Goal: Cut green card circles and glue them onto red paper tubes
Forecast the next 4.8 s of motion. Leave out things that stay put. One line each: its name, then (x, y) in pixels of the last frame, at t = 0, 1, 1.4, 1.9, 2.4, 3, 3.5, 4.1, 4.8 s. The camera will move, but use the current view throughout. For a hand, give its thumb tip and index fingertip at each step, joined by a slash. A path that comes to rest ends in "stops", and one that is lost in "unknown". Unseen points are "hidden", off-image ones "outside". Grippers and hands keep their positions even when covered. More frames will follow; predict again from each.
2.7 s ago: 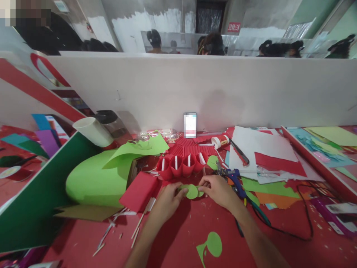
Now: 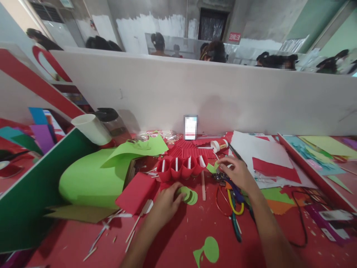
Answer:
blue hot glue gun: (231, 181) (231, 181) (231, 181) (231, 181) (231, 181) (232, 178) (234, 179) (240, 164) (233, 138)
green card circle: hidden hidden hidden (196, 191) (216, 164) (212, 165) stops
left hand: (183, 194)/(183, 196) (191, 195)/(190, 192) (191, 195)/(190, 192) (190, 193)/(187, 193) (184, 195)/(186, 198) (187, 214)/(192, 209) (198, 170)/(199, 155) (194, 172)/(193, 161) (194, 172)/(190, 162)
right hand: (221, 165)/(217, 165) (193, 196)/(193, 191) (193, 194)/(192, 192) (199, 191)/(199, 191) (219, 162)/(217, 163) (232, 181)/(242, 189) (230, 184)/(240, 194) (241, 175)/(239, 179) (230, 148)/(229, 147)

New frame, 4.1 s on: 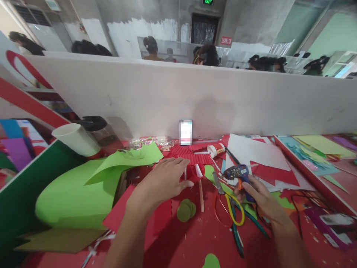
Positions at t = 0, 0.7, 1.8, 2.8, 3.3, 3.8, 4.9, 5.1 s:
blue hot glue gun: (239, 173) (228, 147) (208, 148) (207, 149) (208, 150) (208, 149) (208, 147) (214, 144)
left hand: (190, 183)/(189, 170) (190, 183)/(186, 171) (192, 162)/(192, 166) (189, 166)/(193, 169) (189, 167)/(192, 169) (192, 163)/(193, 167) (196, 172)/(190, 168) (196, 179)/(190, 169)
right hand: (240, 183)/(238, 187) (227, 156)/(226, 154) (197, 161)/(195, 154) (197, 164)/(200, 161) (197, 164)/(197, 159) (197, 163)/(199, 159) (197, 158)/(200, 159) (204, 152)/(210, 160)

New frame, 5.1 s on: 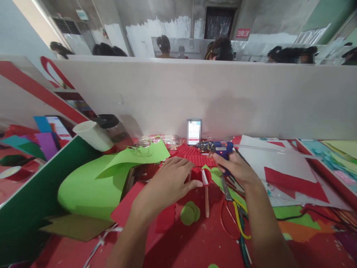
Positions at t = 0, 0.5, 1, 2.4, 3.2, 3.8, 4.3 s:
blue hot glue gun: (222, 149) (236, 161) (231, 165) (228, 161) (233, 159) stops
left hand: (201, 184)/(196, 172) (196, 184)/(192, 172) stops
right hand: (211, 155)/(218, 165) (228, 168)/(229, 173) (223, 170)/(224, 169) (221, 164)/(222, 169) (227, 163)/(225, 167) stops

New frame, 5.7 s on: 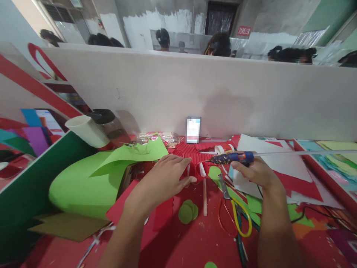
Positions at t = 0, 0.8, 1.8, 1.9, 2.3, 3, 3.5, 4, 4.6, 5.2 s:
blue hot glue gun: (237, 158) (239, 159) (241, 161) (241, 162) (241, 163) (240, 163) (240, 164) (237, 166) (231, 165) (227, 161)
right hand: (229, 161)/(229, 166) (232, 162)/(238, 173) (235, 165)/(241, 173) (234, 165)/(241, 174) (234, 167)/(241, 176) (233, 167)/(239, 175) (232, 168)/(235, 174) (230, 170)/(232, 175) (225, 169)/(225, 164) (221, 164)/(225, 167)

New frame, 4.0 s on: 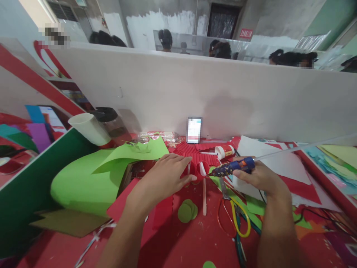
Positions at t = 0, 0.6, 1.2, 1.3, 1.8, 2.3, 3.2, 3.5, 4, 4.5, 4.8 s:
blue hot glue gun: (237, 167) (231, 166) (227, 161) (227, 161) (228, 165) (228, 164) (234, 166) (236, 166) (244, 164) (241, 164) (240, 166)
right hand: (230, 170)/(233, 175) (225, 169)/(225, 165) (222, 164)/(225, 167) (221, 164)/(224, 167) (222, 169)/(224, 170) (223, 167)/(224, 169) (227, 170)/(227, 170) (229, 170)/(229, 170) (236, 167)/(235, 165) (235, 167)/(232, 167) (234, 169)/(232, 173)

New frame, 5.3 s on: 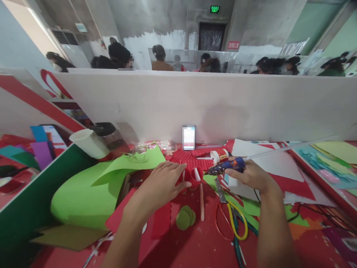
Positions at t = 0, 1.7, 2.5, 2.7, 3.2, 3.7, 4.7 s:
blue hot glue gun: (229, 166) (237, 170) (240, 194) (238, 193) (225, 192) stops
green card circle: (183, 220) (184, 221) (185, 222) (183, 233) (200, 202) (201, 168) (199, 174)
left hand: (189, 183)/(187, 168) (180, 235)/(186, 219) (174, 232)/(184, 236) (173, 238)/(184, 246) (192, 204)/(197, 203) (194, 164)/(196, 165) (190, 171)/(192, 173)
right hand: (224, 170)/(224, 173) (234, 185)/(231, 175) (243, 204)/(250, 208) (241, 205)/(247, 208) (221, 193)/(218, 185) (202, 164)/(204, 161) (201, 170)/(202, 170)

